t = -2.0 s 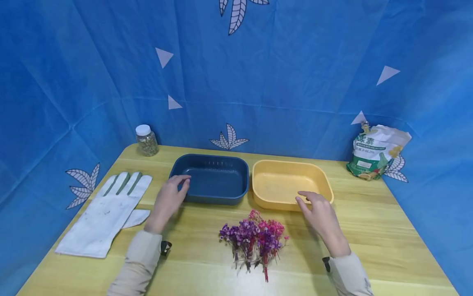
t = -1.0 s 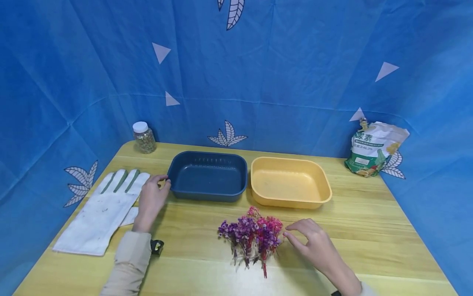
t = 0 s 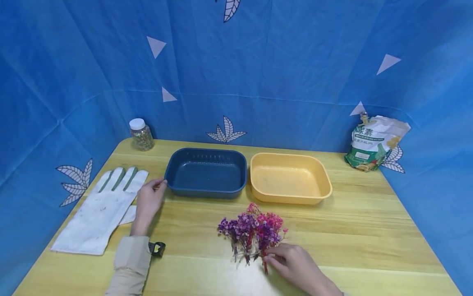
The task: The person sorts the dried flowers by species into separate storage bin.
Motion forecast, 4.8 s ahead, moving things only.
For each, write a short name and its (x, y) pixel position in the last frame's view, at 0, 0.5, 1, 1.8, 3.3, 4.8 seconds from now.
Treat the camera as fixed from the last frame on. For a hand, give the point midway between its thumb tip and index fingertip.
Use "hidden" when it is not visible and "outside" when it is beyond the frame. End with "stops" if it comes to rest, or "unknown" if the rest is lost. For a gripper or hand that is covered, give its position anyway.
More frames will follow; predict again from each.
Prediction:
purple dried flower sprig: (266, 238) (265, 236) (263, 232) (265, 235) (267, 233) (243, 188)
right hand: (265, 255) (261, 251) (258, 250) (262, 253) (260, 241) (248, 203)

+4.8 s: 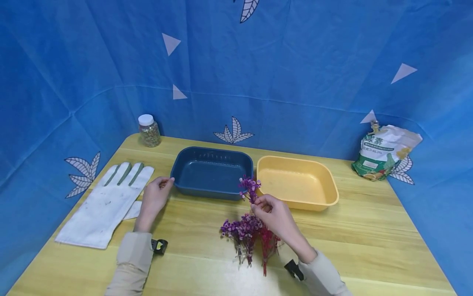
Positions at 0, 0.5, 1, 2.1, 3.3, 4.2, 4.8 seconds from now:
purple dried flower sprig: (251, 190) (244, 178) (237, 171) (225, 168) (215, 179) (215, 183) (215, 183)
right hand: (254, 206) (248, 194) (242, 185) (232, 179) (228, 185) (229, 180) (235, 178)

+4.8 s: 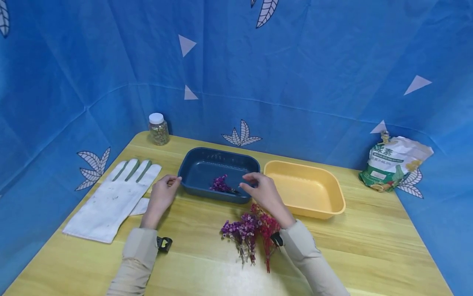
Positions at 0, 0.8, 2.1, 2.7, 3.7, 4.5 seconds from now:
purple dried flower sprig: (248, 232) (248, 232) (248, 232) (251, 230) (251, 229) (255, 223)
right hand: (242, 181) (256, 204) (256, 242) (252, 250) (256, 251) (258, 247)

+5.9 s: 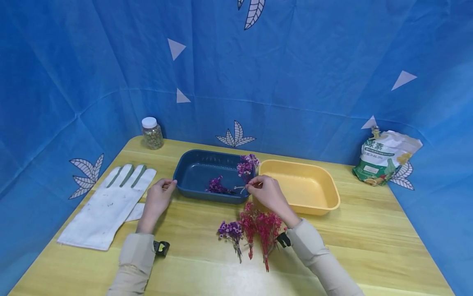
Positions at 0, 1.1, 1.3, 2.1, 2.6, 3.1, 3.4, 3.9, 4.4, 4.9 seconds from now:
purple dried flower sprig: (248, 170) (236, 170) (231, 181) stops
right hand: (248, 187) (241, 185) (241, 185) (243, 184) (244, 192) (246, 209) (245, 222) (239, 239) (239, 246) (239, 250)

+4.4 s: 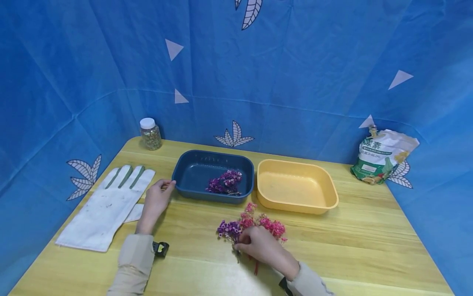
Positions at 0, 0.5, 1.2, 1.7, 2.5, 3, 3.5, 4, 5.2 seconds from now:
purple dried flower sprig: (230, 233) (229, 234) (228, 234) (227, 235) (228, 236) (227, 233) (228, 234) (229, 233) (242, 217)
right hand: (238, 246) (238, 250) (240, 248) (240, 249) (240, 250) (241, 245) (241, 246) (243, 245) (253, 232)

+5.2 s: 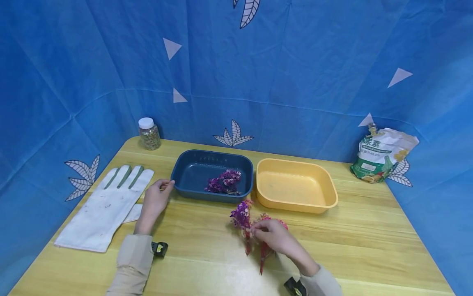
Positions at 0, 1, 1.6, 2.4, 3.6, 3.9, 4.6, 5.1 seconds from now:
purple dried flower sprig: (242, 217) (249, 224) (252, 225) (248, 211) (228, 176) (224, 182) stops
right hand: (252, 231) (251, 235) (254, 241) (253, 227) (233, 185) (233, 185) (250, 194) (296, 207)

